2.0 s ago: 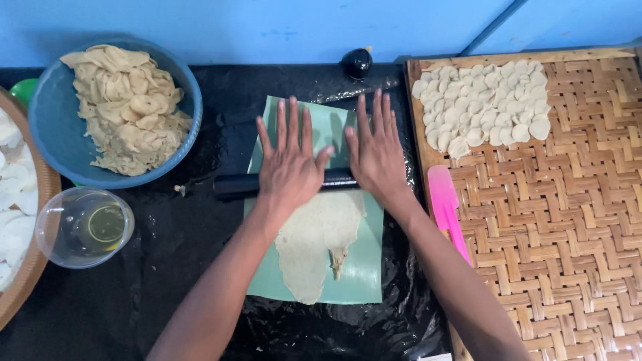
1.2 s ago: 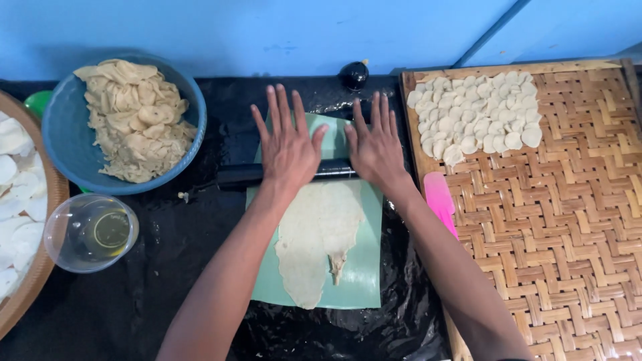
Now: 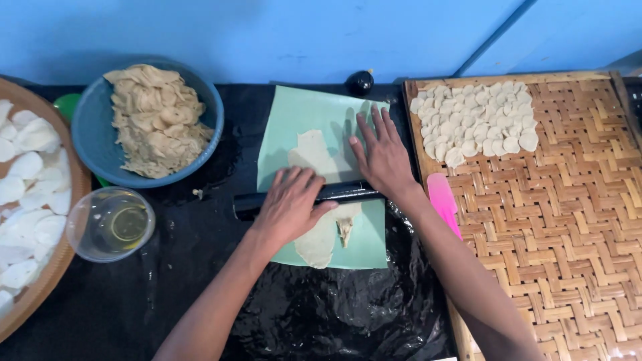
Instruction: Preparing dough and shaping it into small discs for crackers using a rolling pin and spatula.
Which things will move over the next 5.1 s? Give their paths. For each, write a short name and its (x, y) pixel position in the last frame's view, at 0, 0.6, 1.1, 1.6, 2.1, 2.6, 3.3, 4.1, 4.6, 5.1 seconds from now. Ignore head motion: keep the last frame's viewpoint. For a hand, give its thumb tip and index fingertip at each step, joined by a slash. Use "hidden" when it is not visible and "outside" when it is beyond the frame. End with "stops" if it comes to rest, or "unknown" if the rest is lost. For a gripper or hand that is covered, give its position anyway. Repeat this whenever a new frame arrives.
black rolling pin: (323, 196) (320, 222) (322, 214) (319, 224) (321, 234) (322, 245) (323, 215) (325, 228) (319, 233) (313, 222)
left hand: (330, 206)/(321, 178) (329, 222)/(309, 186) (329, 207)/(309, 172) (301, 232)/(310, 212) (311, 246)/(321, 214) (325, 284)/(319, 244) (332, 193)/(314, 158) (336, 227)/(318, 190) (339, 222)/(320, 184) (320, 240)/(320, 208)
right hand: (352, 140)/(360, 116) (363, 203)/(379, 170) (365, 194)/(382, 162) (366, 233)/(377, 201) (372, 234)/(384, 200) (378, 268)/(383, 237) (368, 193)/(383, 163) (370, 196)/(390, 166) (373, 209)/(391, 180) (351, 272)/(348, 258)

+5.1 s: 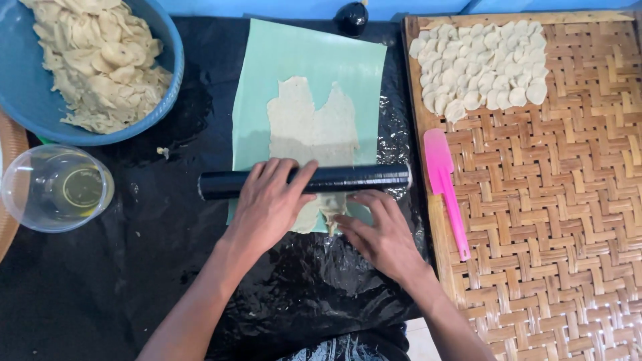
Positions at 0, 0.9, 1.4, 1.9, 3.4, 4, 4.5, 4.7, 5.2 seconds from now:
black rolling pin: (305, 180) (308, 193) (313, 172) (310, 208) (306, 213) (308, 205) (306, 189) (306, 205) (305, 223)
left hand: (312, 200)/(312, 165) (319, 209)/(317, 177) (330, 157)/(318, 125) (317, 224)/(304, 182) (305, 254)/(313, 219) (305, 222)/(299, 189) (308, 180)/(291, 142) (306, 217)/(290, 178) (287, 240)/(292, 213)
right hand: (344, 233)/(341, 220) (371, 171)/(372, 151) (365, 128)/(380, 93) (362, 202)/(380, 166) (354, 218)/(373, 180) (361, 200)/(366, 174) (360, 169)/(370, 135) (359, 201)/(375, 165) (367, 238)/(369, 207)

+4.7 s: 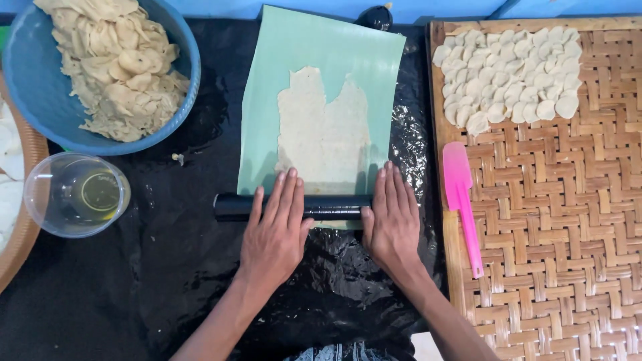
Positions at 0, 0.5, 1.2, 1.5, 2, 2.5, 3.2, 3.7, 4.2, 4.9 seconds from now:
black rolling pin: (314, 208) (312, 226) (320, 179) (320, 180) (317, 227) (317, 245) (321, 205) (317, 223) (315, 266) (315, 284)
pink spatula: (462, 200) (462, 200) (462, 200) (462, 200) (462, 200) (462, 200) (462, 200) (462, 200) (462, 200) (480, 212)
flattened dough sheet: (323, 142) (323, 148) (327, 138) (328, 143) (324, 155) (324, 154) (325, 152) (322, 151) (323, 171) (323, 171)
left hand: (313, 220)/(298, 178) (292, 243)/(299, 216) (324, 161)/(307, 117) (320, 154)/(299, 109) (311, 244)/(298, 205) (294, 255)/(294, 239) (315, 203)/(301, 162) (309, 240)/(296, 197) (305, 301)/(288, 268) (301, 298)/(292, 266)
right hand: (369, 205)/(387, 168) (375, 243)/(380, 212) (373, 140)/(388, 108) (374, 131)/(395, 101) (371, 227)/(392, 193) (374, 264)/(381, 240) (376, 180)/(385, 153) (371, 218)/(388, 182) (367, 297)/(378, 264) (489, 246)/(502, 240)

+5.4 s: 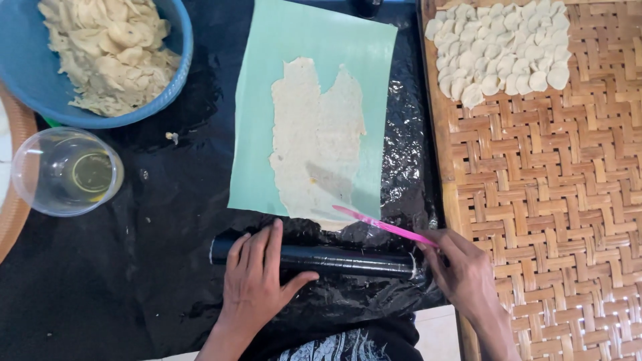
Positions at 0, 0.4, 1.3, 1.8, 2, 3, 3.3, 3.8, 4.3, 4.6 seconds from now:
black rolling pin: (314, 259) (316, 246) (328, 189) (314, 239) (309, 257) stops
pink spatula: (393, 229) (411, 236) (433, 212) (424, 220) (404, 231) (392, 223) (382, 222) (381, 226) (359, 218) (355, 222)
left hand: (314, 274)/(275, 224) (322, 259)/(274, 206) (340, 235)/(327, 166) (330, 272)/(311, 222) (323, 277)/(305, 236) stops
right hand: (425, 245)/(425, 233) (432, 250)/(430, 235) (448, 231)/(446, 224) (443, 237)/(440, 224) (437, 248)/(427, 225) (424, 236)/(411, 213) (422, 239)/(403, 212) (411, 239)/(399, 213) (389, 229)/(373, 205) (389, 234)/(371, 210)

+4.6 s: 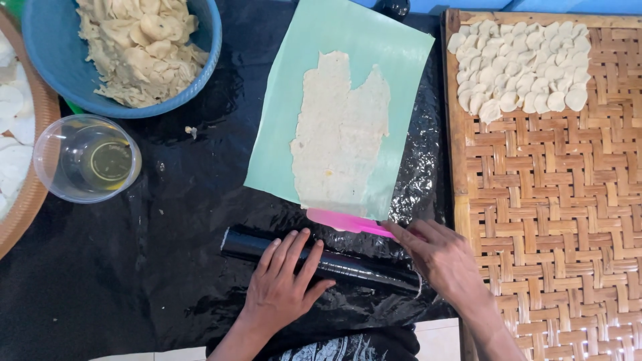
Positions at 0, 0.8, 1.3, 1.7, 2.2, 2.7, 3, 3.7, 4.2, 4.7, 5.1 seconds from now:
black rolling pin: (321, 263) (322, 262) (322, 263) (323, 262) (320, 262) (319, 265) (317, 266) (318, 265) (319, 262) (343, 201) (348, 194)
pink spatula: (369, 227) (367, 217) (363, 218) (351, 227) (433, 261) (363, 228) (391, 237) (421, 213) (436, 223) (492, 176) (496, 177)
small dough scrap: (340, 223) (340, 223) (340, 223) (316, 209) (334, 219) (312, 211) (338, 221) (369, 197) (374, 203) stops
left hand: (332, 283)/(320, 242) (331, 283)/(319, 241) (332, 281)/(320, 240) (332, 281)/(318, 240) (327, 283)/(318, 247) (322, 282)/(316, 250) (320, 283)/(314, 250) (321, 281)/(313, 248) (319, 278)/(320, 244) (345, 219)/(351, 184) (351, 213)/(357, 169)
right hand: (402, 242)/(385, 216) (394, 233)/(384, 206) (388, 232)/(374, 206) (394, 244)/(367, 216) (452, 267)/(456, 257) (378, 228)/(385, 235) (414, 241)/(408, 241) (459, 243)/(437, 211) (462, 261)/(451, 230) (485, 209)/(498, 184) (407, 189)/(415, 158)

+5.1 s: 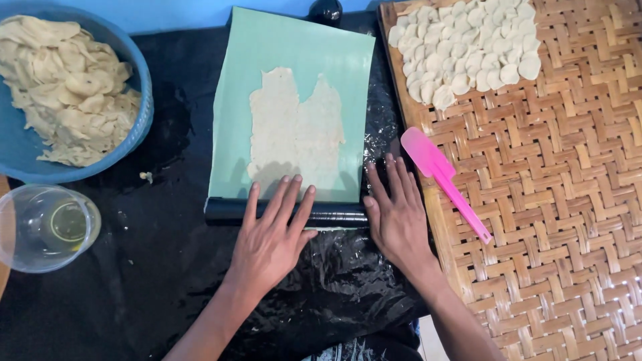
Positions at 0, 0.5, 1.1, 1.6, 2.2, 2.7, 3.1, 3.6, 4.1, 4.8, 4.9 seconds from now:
black rolling pin: (309, 215) (307, 248) (312, 224) (318, 184) (317, 194) (315, 222) (313, 257) (313, 230) (316, 191) (327, 167) (324, 164)
left hand: (316, 233)/(313, 188) (296, 276)/(306, 252) (313, 239)/(308, 203) (332, 161)/(316, 120) (323, 210)/(324, 178) (331, 270)/(320, 222) (317, 290)/(304, 258) (310, 244)/(314, 215) (328, 173)/(311, 132) (326, 182)/(328, 152) (324, 178)/(321, 148)
right hand: (368, 198)/(371, 165) (363, 260)/(378, 224) (372, 229)/(379, 197) (376, 157)/(391, 131) (383, 165)/(382, 161) (369, 227)/(384, 190) (369, 282)/(375, 251) (376, 246)/(378, 223) (361, 180)/(372, 148) (461, 190)/(481, 175) (459, 204)/(471, 191)

